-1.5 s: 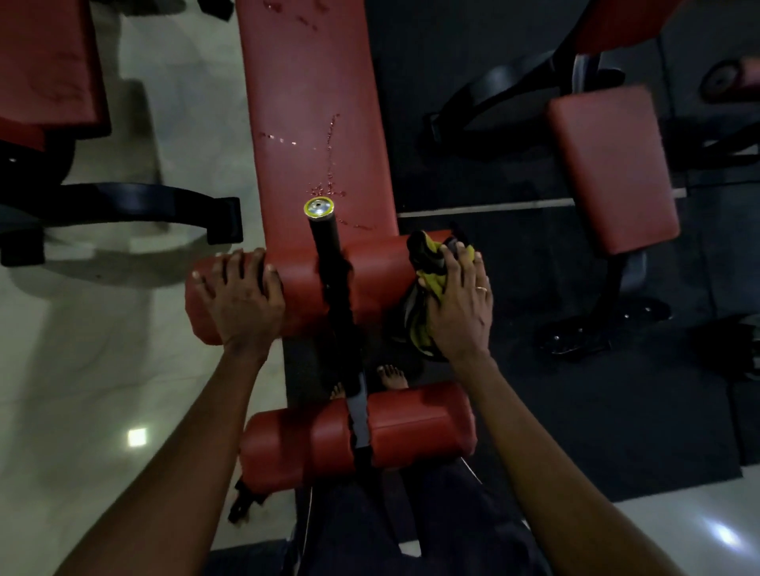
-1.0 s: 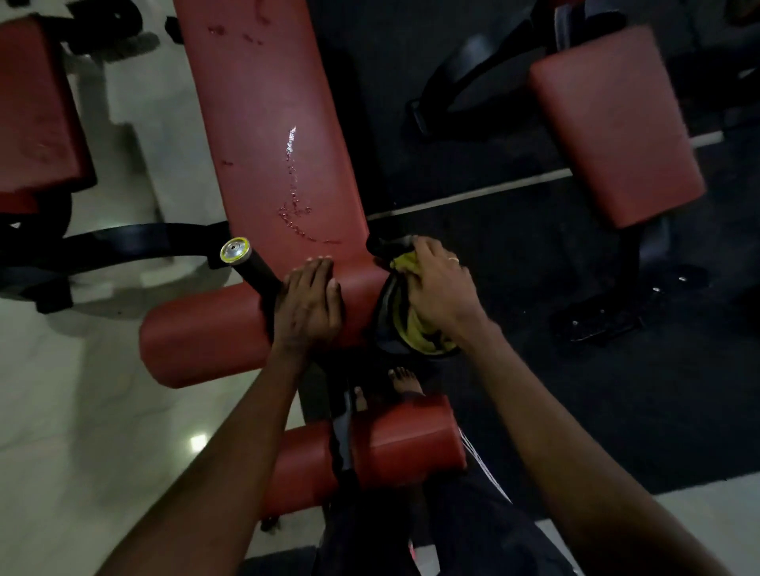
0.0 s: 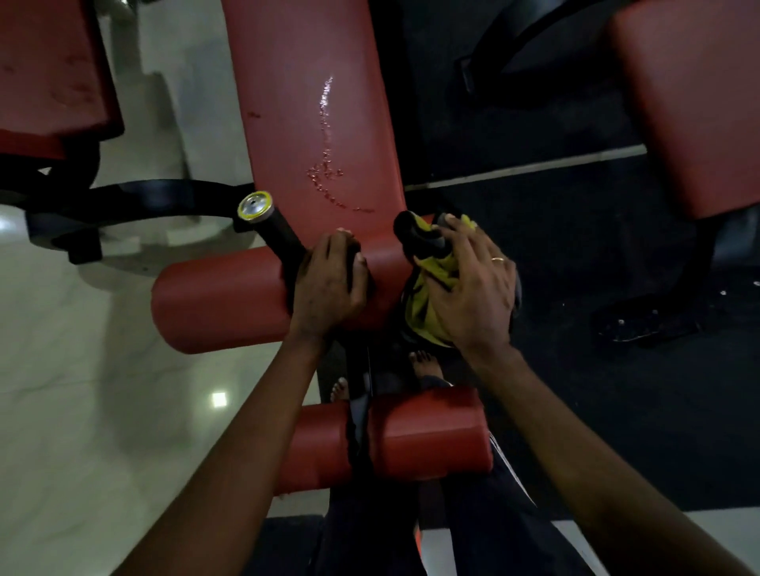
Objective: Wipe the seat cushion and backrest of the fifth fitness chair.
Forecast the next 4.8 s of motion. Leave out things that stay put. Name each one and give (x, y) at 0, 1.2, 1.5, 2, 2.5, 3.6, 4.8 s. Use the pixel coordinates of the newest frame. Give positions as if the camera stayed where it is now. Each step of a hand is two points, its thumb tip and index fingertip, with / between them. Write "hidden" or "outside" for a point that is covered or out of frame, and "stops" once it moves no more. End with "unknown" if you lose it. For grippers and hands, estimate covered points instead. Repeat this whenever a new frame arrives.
yellow and grey cleaning cloth: (437, 280) (235, 317) (201, 324) (196, 322) (315, 338) (433, 138) (230, 223)
left hand: (354, 253)/(349, 244) (168, 353)/(148, 322) (128, 366)/(163, 335) (99, 372)/(166, 330) (201, 386)/(199, 364) (356, 399)/(324, 374) (202, 284)/(164, 319)
right hand: (429, 276)/(442, 232) (214, 308)/(218, 265) (190, 337)/(176, 291) (173, 310)/(176, 272) (299, 311)/(284, 270) (381, 118)/(347, 81) (178, 217)/(184, 217)

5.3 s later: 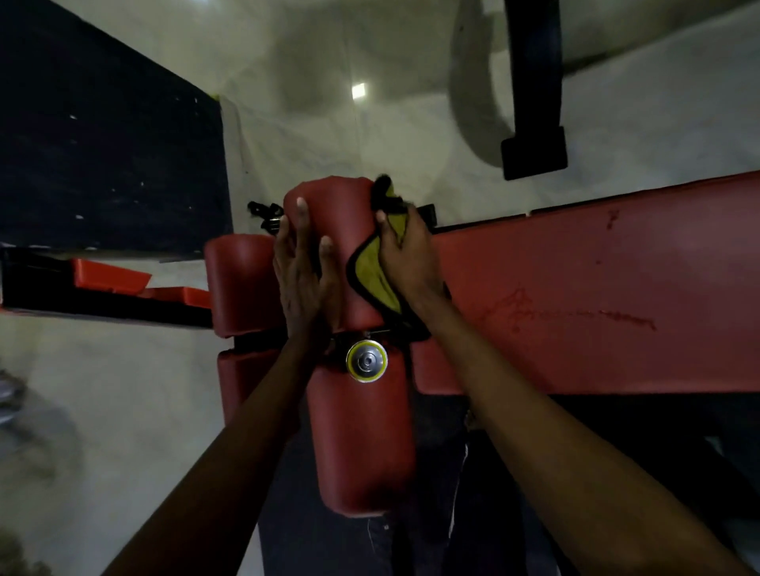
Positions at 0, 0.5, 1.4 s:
yellow and grey cleaning cloth: (385, 264) (389, 429) (541, 356)
right hand: (381, 215)/(393, 210) (388, 382)/(398, 361) (522, 366)/(522, 329)

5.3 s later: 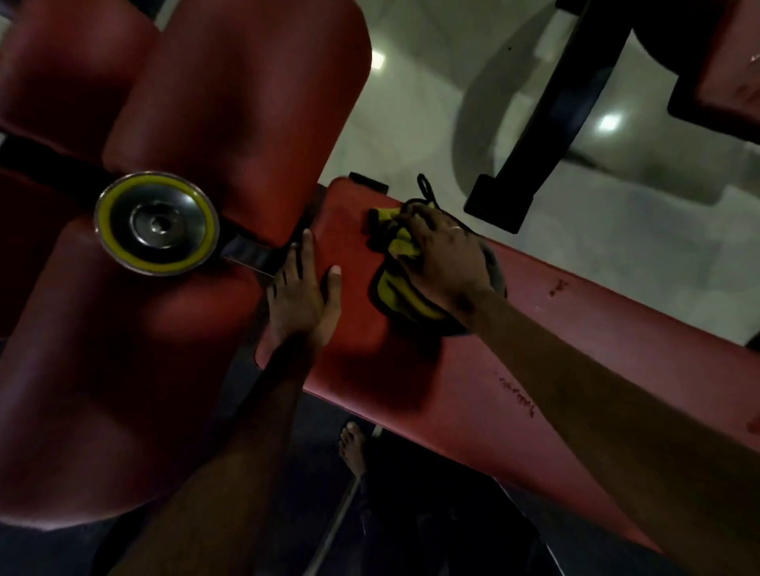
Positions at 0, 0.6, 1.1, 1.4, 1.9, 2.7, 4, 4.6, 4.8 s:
yellow and grey cleaning cloth: (418, 264) (429, 390) (435, 415) (505, 449) (494, 365) (503, 267) (448, 372) (474, 433) (528, 477)
left hand: (334, 269)/(301, 233) (334, 268)/(304, 235) (335, 269)/(303, 235) (369, 252)/(367, 206) (414, 217)/(414, 202) (410, 217)/(414, 199) (411, 215)/(408, 201) (426, 228)/(436, 212) (495, 256)/(504, 229)
right hand: (402, 254)/(404, 220) (398, 422)/(400, 358) (407, 442)/(419, 385) (478, 438)/(521, 413) (485, 347)/(522, 318) (487, 248)/(521, 229) (400, 371)/(463, 343) (438, 424)/(504, 420) (502, 472)/(568, 488)

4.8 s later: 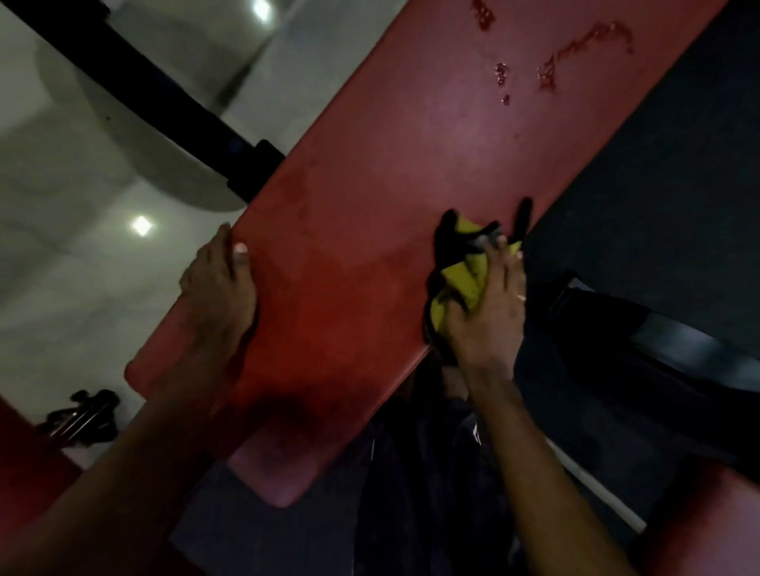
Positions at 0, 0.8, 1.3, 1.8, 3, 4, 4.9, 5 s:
yellow and grey cleaning cloth: (469, 279) (327, 172) (349, 137) (385, 268) (379, 98) (458, 203) (478, 118) (484, 92)
left hand: (235, 246)/(217, 224) (247, 252)/(222, 230) (248, 252)/(224, 230) (249, 251)/(228, 230) (318, 170)/(289, 144) (315, 170)/(289, 144) (369, 131)/(328, 95) (371, 131)/(330, 95)
right hand: (458, 303)/(490, 244) (324, 185)/(304, 131) (334, 153)/(328, 101) (393, 309)/(369, 242) (374, 103)/(361, 57) (462, 230)/(444, 164) (468, 136)/(461, 73) (472, 100)/(468, 43)

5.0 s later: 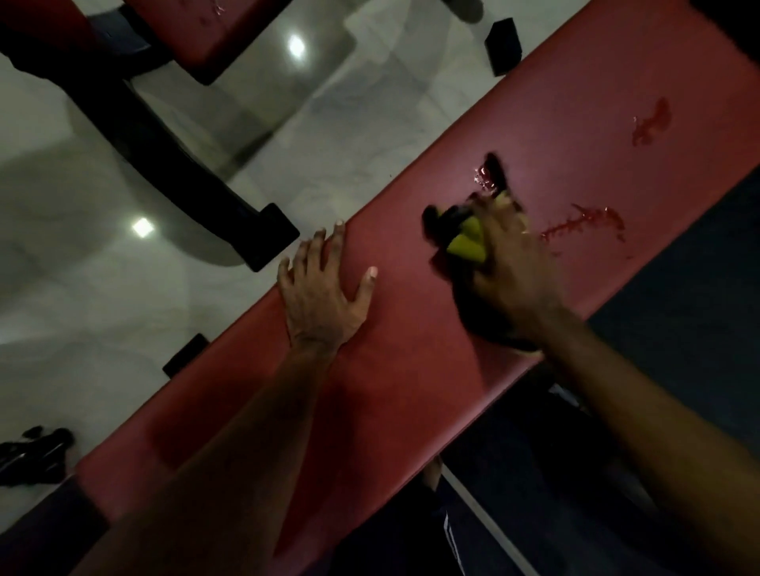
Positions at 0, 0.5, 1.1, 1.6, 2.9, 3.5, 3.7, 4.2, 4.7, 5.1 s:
yellow and grey cleaning cloth: (480, 255) (486, 175) (463, 219) (520, 289) (580, 250) (610, 264) (608, 216) (529, 134) (508, 113) (534, 138)
left hand: (368, 268)/(334, 226) (368, 269)/(333, 225) (370, 271)/(334, 227) (371, 271)/(338, 230) (458, 192)/(422, 159) (455, 200)/(422, 156) (451, 202)/(420, 157) (449, 203)/(413, 157) (448, 206)/(402, 162) (449, 205)/(403, 161)
right hand: (468, 260)/(471, 208) (469, 163)/(479, 130) (470, 236)/(466, 178) (525, 325)/(526, 249) (589, 271)/(602, 205) (599, 285)/(627, 222) (583, 238)/(589, 178) (519, 152)/(511, 103) (512, 128)/(491, 75) (534, 162)/(535, 101)

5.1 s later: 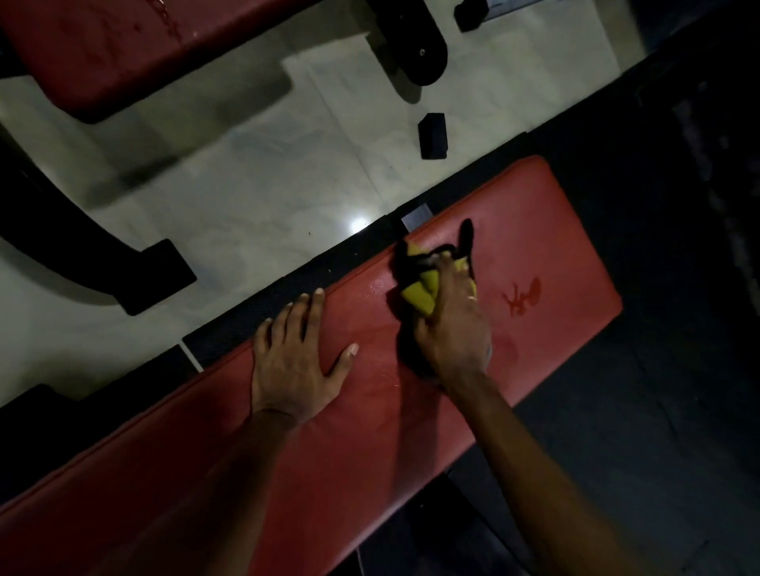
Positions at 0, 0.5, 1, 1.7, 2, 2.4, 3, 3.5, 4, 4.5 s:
yellow and grey cleaning cloth: (435, 295) (443, 357) (477, 405) (529, 331) (551, 320) (526, 266) (488, 205) (528, 283) (576, 331) (584, 301)
left hand: (351, 345)/(311, 291) (354, 346)/(319, 292) (362, 334)/(321, 287) (419, 266)/(394, 230) (418, 265)/(394, 231) (419, 265)/(393, 230) (418, 268)/(392, 232) (418, 268)/(392, 232) (420, 270)/(402, 231) (494, 227)/(471, 190)
right hand: (431, 315)/(440, 262) (452, 391)/(448, 327) (484, 442)/(495, 376) (523, 350)/(532, 303) (541, 317)/(569, 286) (514, 255)/(541, 229) (475, 214)/(476, 183) (519, 293)/(537, 250) (569, 326)/(604, 302) (576, 297)/(608, 266)

